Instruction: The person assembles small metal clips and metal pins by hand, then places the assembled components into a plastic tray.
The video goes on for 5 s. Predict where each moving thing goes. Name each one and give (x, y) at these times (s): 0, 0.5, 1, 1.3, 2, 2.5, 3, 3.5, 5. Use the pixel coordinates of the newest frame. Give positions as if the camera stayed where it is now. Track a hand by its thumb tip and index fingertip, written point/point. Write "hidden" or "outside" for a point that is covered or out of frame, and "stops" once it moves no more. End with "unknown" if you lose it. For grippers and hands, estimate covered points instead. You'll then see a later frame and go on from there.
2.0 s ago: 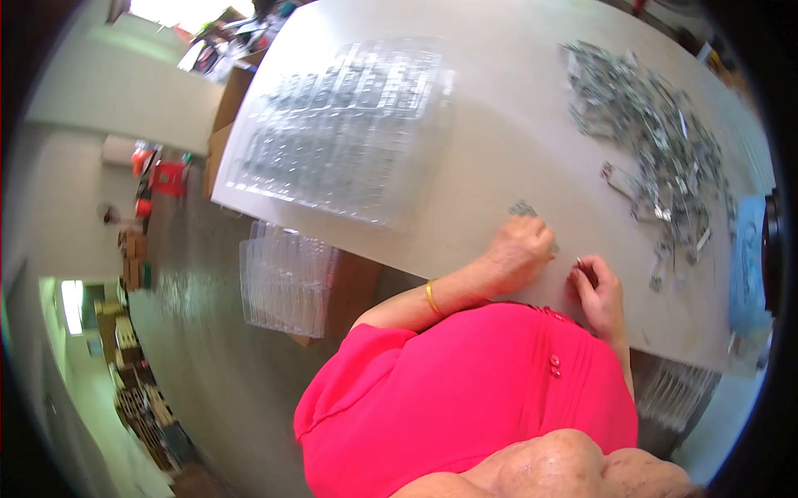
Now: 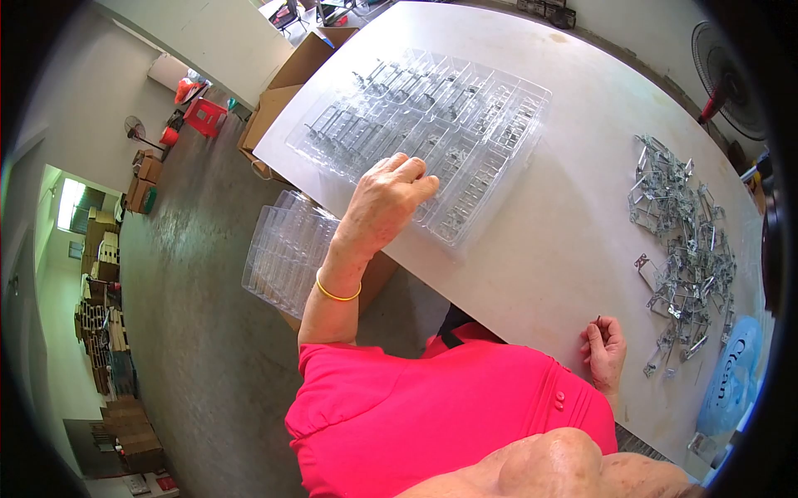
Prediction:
left hand: (421, 193)/(430, 187) (421, 190)/(428, 189) (426, 191)/(425, 189) (423, 191)/(425, 182) (538, 319)/(554, 273) (538, 318)/(553, 273) (538, 320)/(553, 277) (536, 316)/(553, 276) (539, 312)/(553, 277)

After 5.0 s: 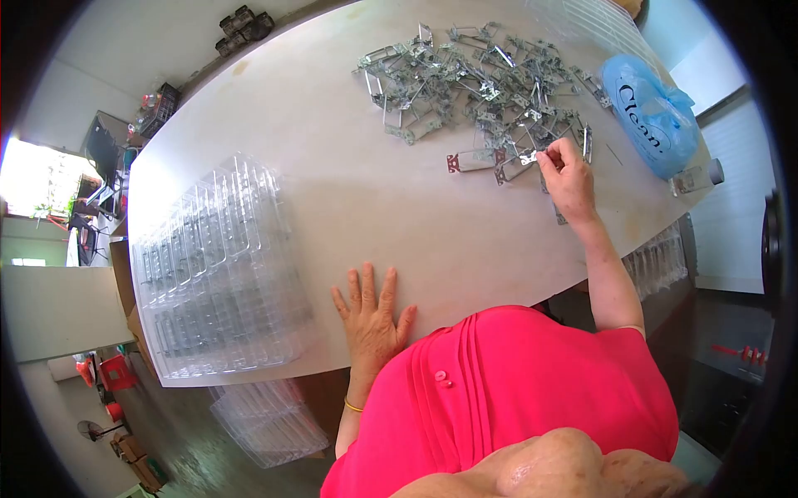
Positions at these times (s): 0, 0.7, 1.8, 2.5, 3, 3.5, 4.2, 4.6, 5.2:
flat metal bracket clip: (536, 157) (526, 197) (409, 291) (424, 282) (418, 284) (420, 285) (421, 286) (420, 272) (411, 285)
thin metal pin: hidden hidden hidden (432, 252) (445, 233) (430, 251) (427, 256) (421, 250) hidden
left hand: (414, 305)/(393, 272) (408, 301)/(391, 271) (406, 279)/(405, 286) (413, 277)/(422, 282) (401, 272)/(422, 287) (410, 274)/(428, 291) (412, 276)/(428, 292) (422, 282)/(423, 282) (436, 294)/(422, 297)
right hand: (542, 156)/(552, 155) (529, 196)/(540, 198) (442, 272)/(447, 266) (436, 243)/(443, 239) (445, 243)/(446, 232) (437, 255)/(437, 246) (437, 262)/(439, 256) (435, 261)/(435, 254) (437, 265)/(444, 264)

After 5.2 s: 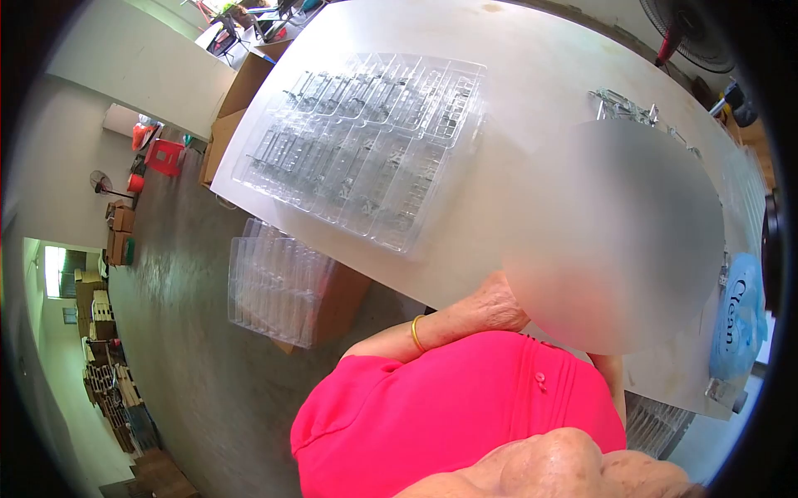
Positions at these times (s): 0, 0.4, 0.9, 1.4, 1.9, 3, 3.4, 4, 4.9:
flat metal bracket clip: (545, 280) (538, 283) (549, 279) (558, 280) (561, 298) (551, 291) (551, 281) (570, 271) (559, 294)
thin metal pin: hidden hidden hidden (574, 269) (567, 292) (583, 284) (574, 295) (600, 279) (584, 267)
left hand: (547, 304)/(538, 296) (547, 268)/(540, 291) (552, 258)/(546, 286) (554, 289)/(551, 287) (556, 305)/(543, 303) (557, 271)/(548, 297) (555, 275)/(545, 292) (564, 284)/(578, 255) (556, 287)/(572, 282)
right hand: (572, 283)/(575, 286) (607, 273)/(611, 270) (587, 282)/(595, 282) (582, 279)/(578, 276) (582, 281)/(573, 292) (580, 289)/(590, 284) (574, 300)/(585, 298) (601, 280)/(596, 279) (590, 281)/(599, 273)

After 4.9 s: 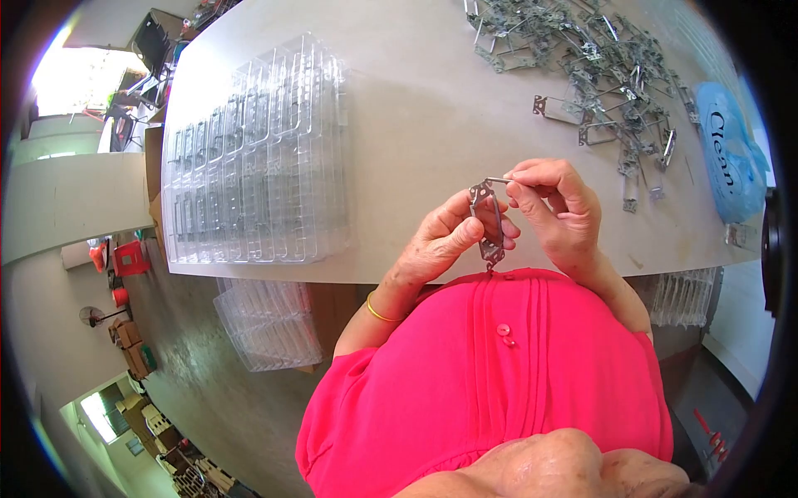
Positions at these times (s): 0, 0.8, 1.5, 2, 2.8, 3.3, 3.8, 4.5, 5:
flat metal bracket clip: (487, 223) (498, 220) (493, 229) (488, 225) (498, 227) (482, 221) (489, 214) (459, 192) (451, 203)
thin metal pin: (501, 181) (506, 198) (512, 187) (500, 193) (501, 211) (521, 187) (498, 194) (523, 206) (551, 209)
left hand: (475, 219)/(501, 200) (503, 238)/(502, 214) (483, 209)/(510, 222) (493, 217)/(504, 213) (501, 240)/(495, 217) (479, 206)/(500, 211) (502, 226)/(500, 209) (465, 208)/(452, 187) (415, 210)/(412, 196)
right hand: (517, 192)/(522, 180) (517, 197)/(512, 205) (532, 187)/(537, 180) (519, 203)/(525, 199) (517, 209)/(519, 206) (538, 186)/(544, 180) (520, 203)/(525, 197) (531, 216)/(531, 209) (553, 220)/(552, 216)

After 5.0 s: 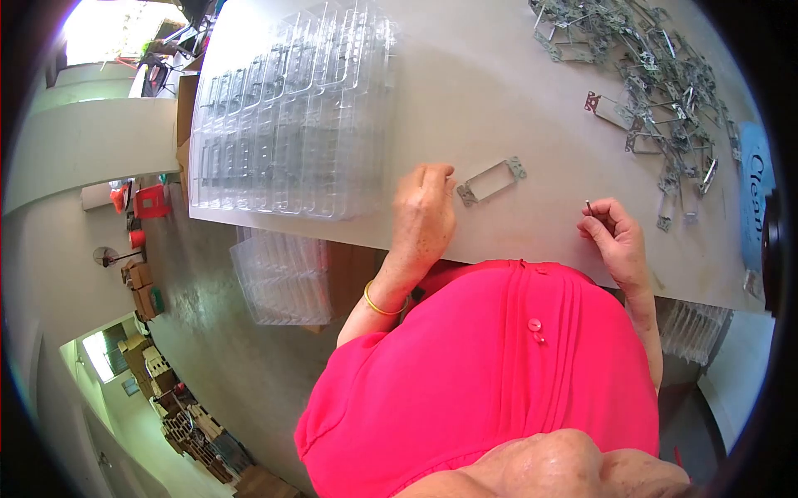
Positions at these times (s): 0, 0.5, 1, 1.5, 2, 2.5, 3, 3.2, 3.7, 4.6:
flat metal bracket clip: (491, 182) (493, 190) (354, 238) (279, 71) (301, 65) hidden hidden hidden hidden hidden
left hand: (453, 183)/(452, 168) (479, 209)/(478, 206) (353, 221)/(348, 215) (287, 63)/(285, 65) (308, 64)/(306, 62) (315, 67)/(309, 63) (410, 66)/(415, 26) (667, 409)/(695, 384) (680, 387)/(693, 369) (631, 88)/(636, 90)

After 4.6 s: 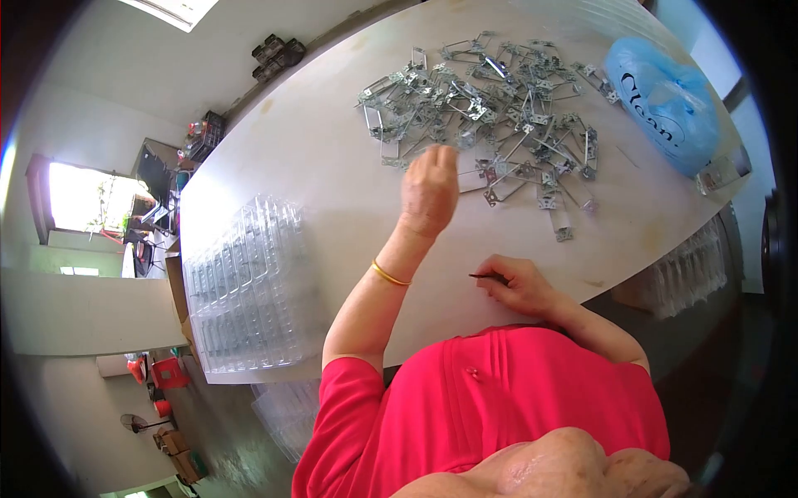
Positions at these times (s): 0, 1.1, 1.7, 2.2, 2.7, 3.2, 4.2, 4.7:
flat metal bracket clip: hidden (432, 268) (425, 288) (426, 288) (434, 289) (449, 297) (424, 293) (433, 288)
thin metal pin: (484, 276) (464, 240) (453, 257) (441, 272) (443, 273) (462, 268) (449, 271) (448, 272)
left hand: (450, 163)/(453, 161) (425, 282)/(402, 260) (408, 279)/(439, 281) (416, 282)/(437, 281) (430, 293)/(438, 287) (449, 307)/(449, 296) (407, 277)/(439, 285) (429, 294)/(439, 289)
right hand: (486, 284)/(484, 277) (466, 249)/(463, 256) (457, 271)/(455, 256) (445, 282)/(441, 264) (447, 278)/(443, 269) (459, 273)/(472, 275) (459, 275)/(458, 268) (454, 281)/(446, 273)

